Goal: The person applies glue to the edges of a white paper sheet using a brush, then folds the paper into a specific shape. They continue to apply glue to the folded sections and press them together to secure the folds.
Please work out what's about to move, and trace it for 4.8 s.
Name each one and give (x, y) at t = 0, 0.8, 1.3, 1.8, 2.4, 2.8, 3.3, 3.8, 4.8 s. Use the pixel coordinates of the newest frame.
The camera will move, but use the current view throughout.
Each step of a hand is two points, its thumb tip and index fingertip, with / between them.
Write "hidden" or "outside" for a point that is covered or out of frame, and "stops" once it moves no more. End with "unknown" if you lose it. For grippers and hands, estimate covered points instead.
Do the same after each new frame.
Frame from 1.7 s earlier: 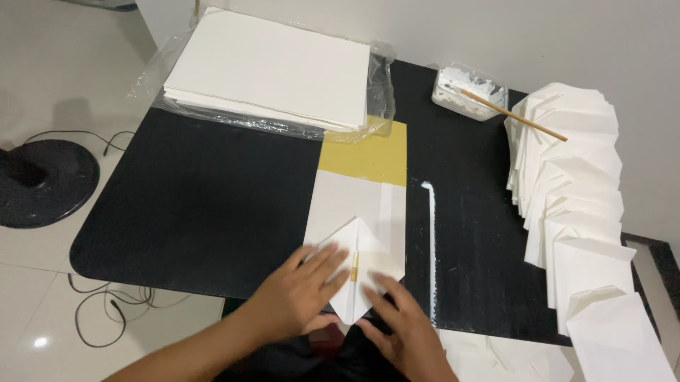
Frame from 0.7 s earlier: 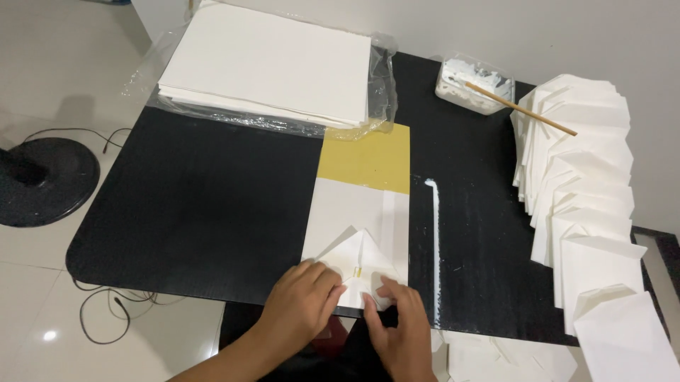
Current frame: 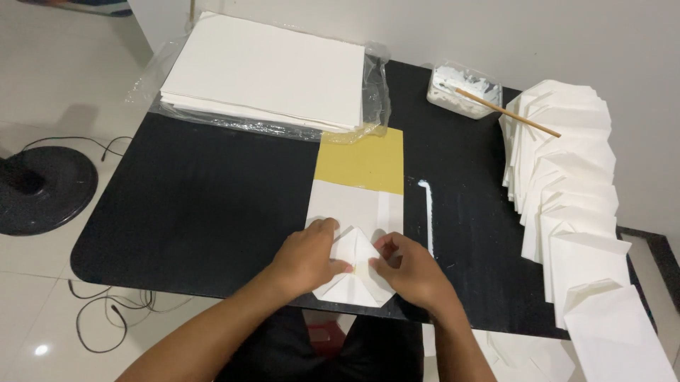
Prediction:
wooden glue brush: (503, 110) (503, 110) (503, 110) (503, 110) (503, 110) (503, 110) (503, 110) (503, 110) (536, 92)
left hand: (343, 263)/(332, 229) (337, 244)/(342, 241) (335, 256)/(343, 244) (338, 249)/(351, 250) (327, 283)/(353, 288) (321, 295)/(349, 289) (350, 278)/(350, 267) (342, 276)/(357, 242) (341, 251)/(327, 243)
right hand: (374, 263)/(376, 250) (374, 257)/(375, 251) (380, 269)/(379, 250) (378, 260)/(372, 252) (382, 289)/(359, 282) (361, 298)/(390, 255) (355, 281)/(392, 238) (503, 126)/(497, 134) (541, 85)/(535, 92)

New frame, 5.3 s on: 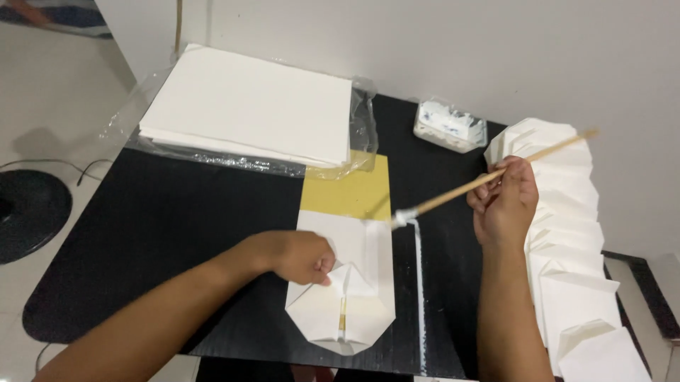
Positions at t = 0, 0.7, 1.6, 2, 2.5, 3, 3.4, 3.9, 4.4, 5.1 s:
wooden glue brush: (496, 174) (437, 214) (442, 230) (474, 232) (463, 234) (449, 224) (453, 223) (456, 222) (447, 220) (470, 228)
left hand: (327, 283)/(322, 276) (330, 270)/(318, 277) (324, 279)/(320, 277) stops
right hand: (523, 160)/(502, 165) (438, 217)/(423, 216) (430, 240)/(417, 234) (473, 243)/(451, 232) (449, 244)/(433, 234) (439, 232)/(427, 229) (453, 231)/(438, 227) (456, 228)/(440, 230) (439, 229)/(427, 231) (464, 238)/(449, 230)

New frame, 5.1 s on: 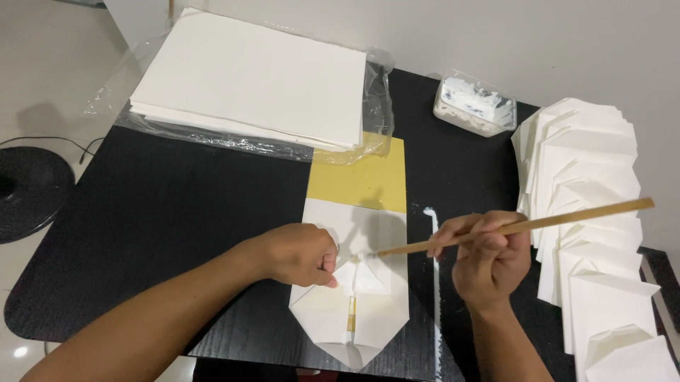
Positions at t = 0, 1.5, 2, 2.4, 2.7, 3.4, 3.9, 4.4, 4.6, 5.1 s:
wooden glue brush: (506, 229) (461, 254) (483, 258) (472, 246) (483, 253) (466, 234) (492, 234) (491, 231) (470, 230) (473, 225)
left hand: (328, 277)/(325, 275) (326, 314)/(338, 263) (326, 312)/(338, 263) (326, 314)/(336, 266) (326, 313)/(337, 266) (326, 313)/(331, 271) (326, 313)/(329, 272) stops
right hand: (500, 241)/(478, 229) (442, 263)/(431, 258) (468, 267)/(452, 257) (447, 258)/(445, 246) (448, 266)/(452, 249) (459, 242)/(441, 236) (491, 243)/(468, 234) (499, 237)/(470, 233) (459, 237)/(444, 233) (465, 233)/(449, 231)

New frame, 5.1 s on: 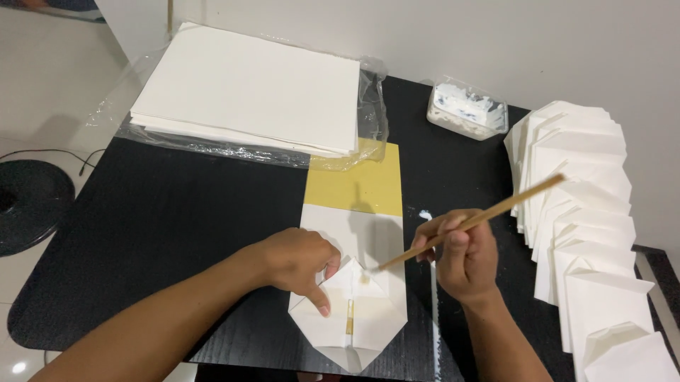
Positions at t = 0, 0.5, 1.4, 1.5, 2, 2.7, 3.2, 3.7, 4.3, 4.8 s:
wooden glue brush: (464, 225) (483, 223) (473, 257) (460, 255) (466, 246) (470, 240) (463, 233) (471, 227) (484, 228) (479, 233)
left hand: (323, 316)/(323, 278) (325, 316)/(322, 278) (324, 316)/(334, 269) (323, 317)/(333, 271) (324, 316)/(322, 278) (325, 317)/(319, 282) (323, 316)/(326, 277) (324, 316)/(323, 278) (324, 316)/(322, 279) (325, 316)/(319, 281)
right hand: (456, 232)/(442, 231) (475, 231)/(456, 227) (461, 267)/(448, 259) (450, 265)/(436, 257) (453, 256)/(439, 250) (460, 252)/(444, 245) (452, 241)/(439, 239) (460, 236)/(447, 233) (480, 239)/(457, 236) (464, 243)/(449, 235)

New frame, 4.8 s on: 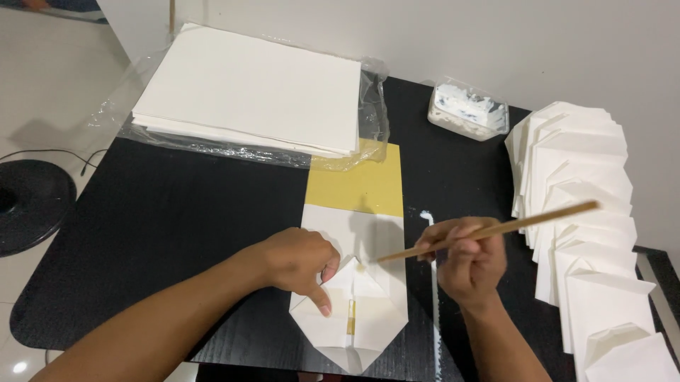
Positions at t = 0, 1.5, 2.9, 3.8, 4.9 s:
wooden glue brush: (480, 233) (578, 112) (466, 209) (491, 208) (439, 221)
right hand: (465, 244)/(450, 236) (573, 101)/(577, 109) (450, 214)/(435, 205) (472, 215)/(463, 209) (422, 228)/(417, 224)

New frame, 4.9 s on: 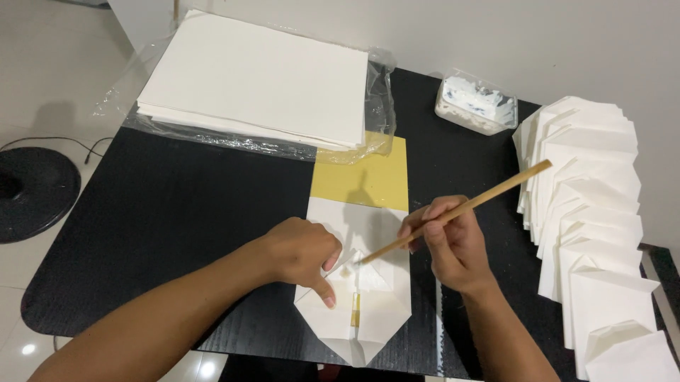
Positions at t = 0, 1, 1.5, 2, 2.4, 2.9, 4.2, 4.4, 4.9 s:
wooden glue brush: (450, 215) (592, 125) (519, 131) (527, 141) (527, 141) (527, 141) (527, 141) (527, 141) (532, 129)
left hand: (331, 301)/(322, 267) (330, 308)/(332, 273) (326, 306)/(330, 271) (325, 302)/(327, 271) (329, 304)/(338, 282) (326, 322)/(344, 309) (355, 316)/(353, 300) (364, 333)/(357, 303) (337, 353)/(328, 351)
right hand: (432, 221)/(427, 218) (579, 106)/(590, 124) (495, 123)/(514, 128) (377, 308)/(375, 253) (375, 315)/(372, 268) (371, 327)/(355, 310) (379, 293)/(394, 251) (457, 224)/(480, 208) (536, 124)/(547, 123)

